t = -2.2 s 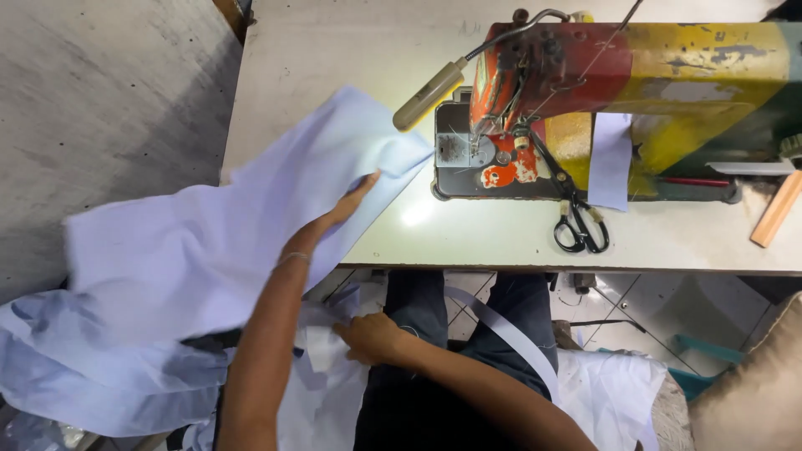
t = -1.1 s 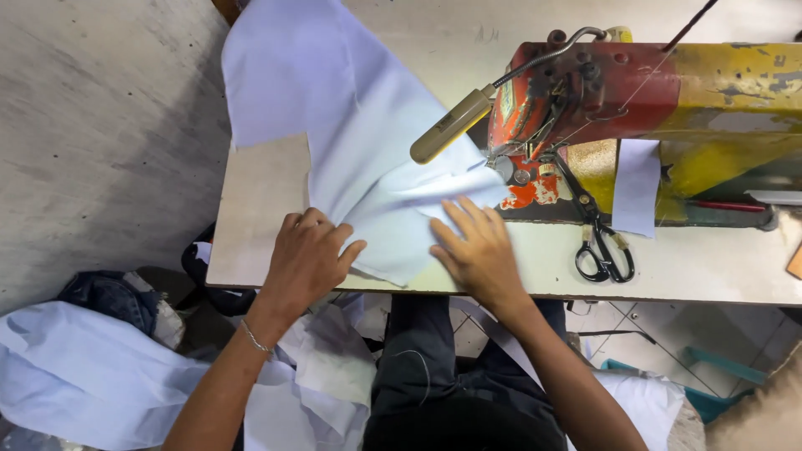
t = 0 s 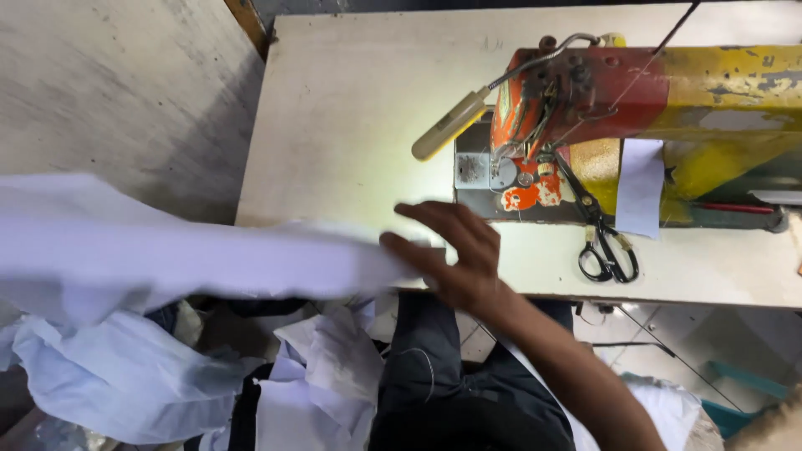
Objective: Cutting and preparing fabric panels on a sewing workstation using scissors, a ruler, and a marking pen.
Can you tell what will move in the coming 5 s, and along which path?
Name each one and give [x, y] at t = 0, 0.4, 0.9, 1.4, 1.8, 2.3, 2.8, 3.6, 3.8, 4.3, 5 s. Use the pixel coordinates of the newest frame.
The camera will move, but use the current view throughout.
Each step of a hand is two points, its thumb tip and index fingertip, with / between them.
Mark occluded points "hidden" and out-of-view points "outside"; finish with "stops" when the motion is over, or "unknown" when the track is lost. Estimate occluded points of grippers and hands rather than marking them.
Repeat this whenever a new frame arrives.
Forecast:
large pale lavender fabric panel: [163, 257] [196, 232] [339, 247] [383, 242] [386, 239] [384, 232] [379, 216] [369, 215] [377, 207] [366, 241] [366, 241]
thin white lining piece: [652, 416] [652, 416] [652, 416] [652, 416] [652, 416] [652, 416] [652, 416] [630, 432] [629, 437] [615, 356] [363, 219]
black tailor scissors: [594, 218] [594, 218] [594, 218] [594, 218] [594, 218] [604, 226] [638, 206] [622, 190] stops
small lavender fabric rectangle: [640, 187] [640, 187] [640, 187] [640, 187] [640, 187] [640, 187] [655, 164] [649, 167] stops
right hand: [408, 254]/[387, 231] [344, 137]/[327, 130] [471, 272]/[450, 262] [515, 235]/[522, 217] [491, 186]/[508, 182] [544, 165]/[549, 170] [573, 151]/[575, 151] [643, 411]/[649, 407] [667, 400]/[697, 419] [592, 382]/[585, 379] [501, 210]/[507, 188]

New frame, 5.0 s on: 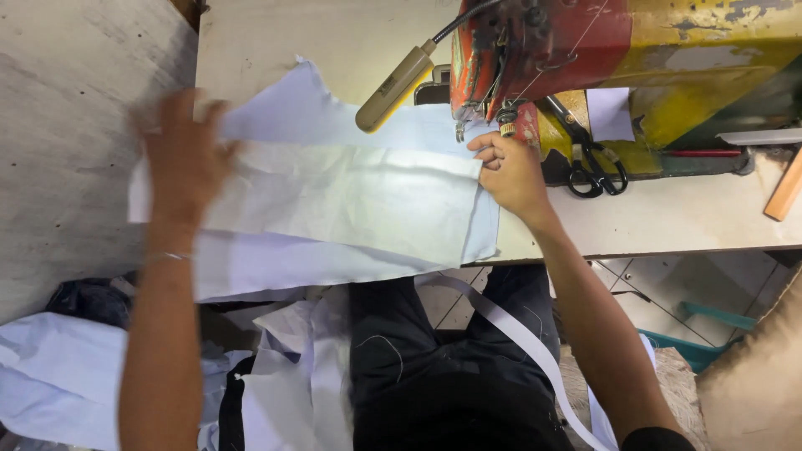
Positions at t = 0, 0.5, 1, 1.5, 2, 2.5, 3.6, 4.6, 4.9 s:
thin white lining piece: [320, 198] [333, 184] [331, 185] [320, 173] [322, 165] [311, 178] [330, 169] stops
black tailor scissors: [581, 143] [581, 143] [581, 143] [581, 143] [581, 143] [581, 143] [591, 137] [540, 225] [542, 225]
left hand: [246, 147]/[232, 112] [447, 230]/[435, 148] [468, 190]/[469, 185] [473, 183]/[473, 173] [462, 166]/[465, 164] [390, 158]/[383, 144] [449, 166]/[449, 157] [454, 184]/[456, 180] [455, 189]/[457, 183]
right hand: [467, 174]/[472, 149] [508, 173]/[513, 163] [533, 183]/[539, 172] [742, 181]/[727, 198] [686, 180]/[648, 188] [429, 191]/[434, 191] [590, 173]/[591, 148] [545, 281]/[547, 226] [548, 284]/[549, 228]

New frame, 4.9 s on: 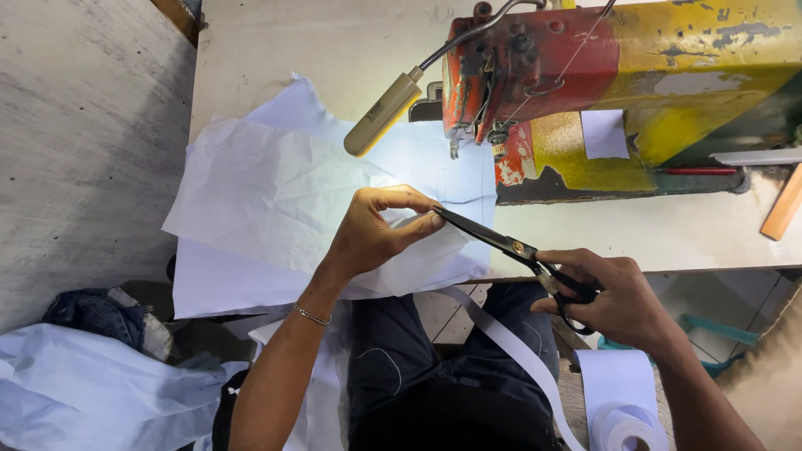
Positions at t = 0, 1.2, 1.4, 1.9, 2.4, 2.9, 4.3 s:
thin white lining piece: [311, 203] [270, 186] [327, 200] [327, 214] [315, 217] [312, 214] [309, 199]
black tailor scissors: [529, 256] [633, 211] [625, 206] [622, 177] [621, 186] stops
left hand: [442, 219]/[444, 213] [332, 194]/[330, 178] [429, 199]/[437, 177] [335, 224]/[315, 181] [355, 227]/[337, 178] [407, 220]/[402, 165] [365, 222]/[351, 165]
right hand: [538, 312]/[538, 256] [615, 253]/[643, 212] [607, 238]/[635, 200] [613, 220]/[608, 203] [432, 290]/[439, 263] [435, 303]/[442, 266] [434, 296]/[440, 270]

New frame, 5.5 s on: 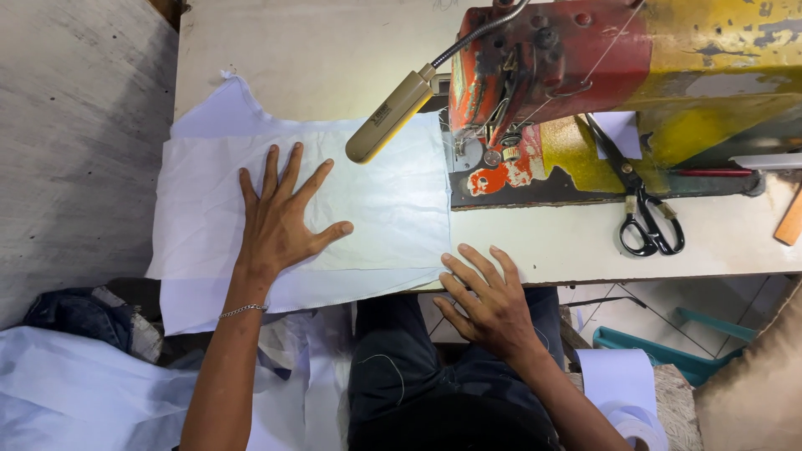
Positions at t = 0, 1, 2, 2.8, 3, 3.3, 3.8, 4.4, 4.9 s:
large pale lavender fabric panel: [305, 215] [307, 224] [303, 229] [253, 318] [256, 351] [321, 243] [350, 227] [339, 226] [340, 224]
thin white lining piece: [301, 203] [305, 211] [298, 219] [252, 322] [266, 369] hidden hidden hidden hidden
left hand: [353, 229]/[331, 165] [134, 337]/[198, 306] [143, 280]/[135, 306] [49, 368]/outside [9, 270]/[17, 249] [184, 147]/[153, 150] [220, 146]/[201, 133] [475, 170]/[444, 147] [411, 135]/[410, 136]
right hand: [434, 297]/[438, 277] [437, 291]/[442, 280] [440, 292]/[440, 282] [462, 369]/[457, 369] [500, 332]/[497, 336] [502, 225]/[505, 219] [506, 215]/[504, 188] stops

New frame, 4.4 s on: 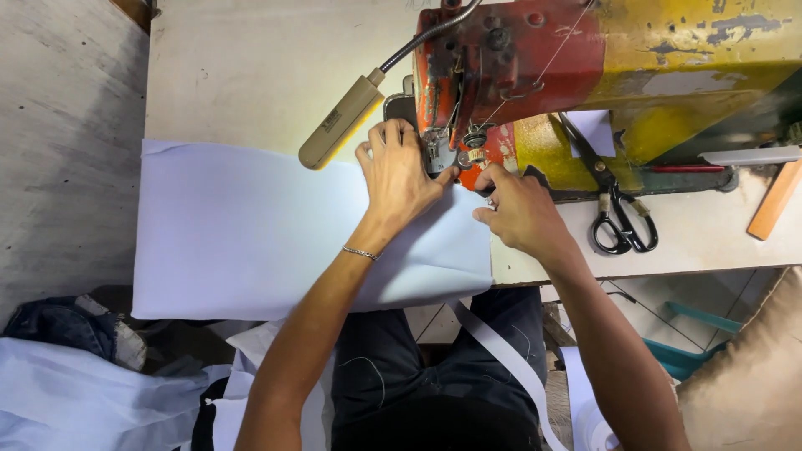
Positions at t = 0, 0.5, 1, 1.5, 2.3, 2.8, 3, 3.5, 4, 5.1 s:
large pale lavender fabric panel: [313, 232] [313, 231] [310, 233] [297, 209] [291, 205] [287, 205] [288, 201] [284, 199] [285, 199] [276, 136]
left hand: [448, 173]/[417, 151] [380, 140]/[380, 141] [425, 255]/[425, 205] [387, 203]/[380, 147] [381, 199]/[372, 142] [418, 191]/[418, 146] [419, 182]/[423, 137] [421, 131]/[418, 109] [420, 130]/[419, 128] [428, 58]/[417, 52]
right hand: [480, 216]/[478, 189] [479, 215]/[478, 191] [481, 215]/[480, 187] [475, 173]/[488, 154] [418, 298]/[425, 285] [408, 300]/[424, 288] [405, 293]/[427, 278] [515, 303]/[516, 271] [722, 253]/[654, 235] [425, 237]/[436, 205]

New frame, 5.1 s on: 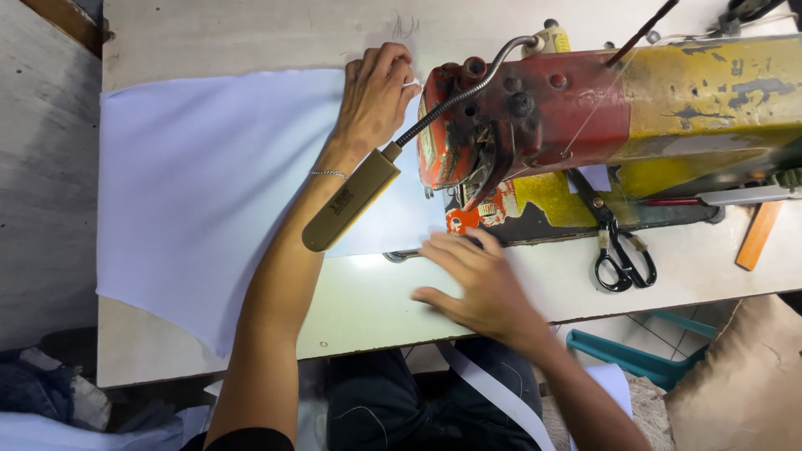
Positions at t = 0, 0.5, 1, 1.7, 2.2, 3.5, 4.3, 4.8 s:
large pale lavender fabric panel: [257, 175] [270, 173] [266, 173] [235, 251] [249, 284] [304, 258] [304, 288] [304, 288]
black tailor scissors: [606, 223] [606, 223] [606, 223] [452, 343] [498, 330] [615, 218] stops
orange wooden ruler: [758, 234] [758, 234] [758, 234] [758, 234] [758, 234] [758, 234] [801, 181] [537, 370]
left hand: [419, 89]/[407, 83] [398, 148]/[403, 151] [393, 165]/[402, 134] [370, 257]/[360, 205] [400, 317]/[380, 222] [347, 212]/[326, 166] [420, 295]/[422, 266] [481, 382]/[510, 376]

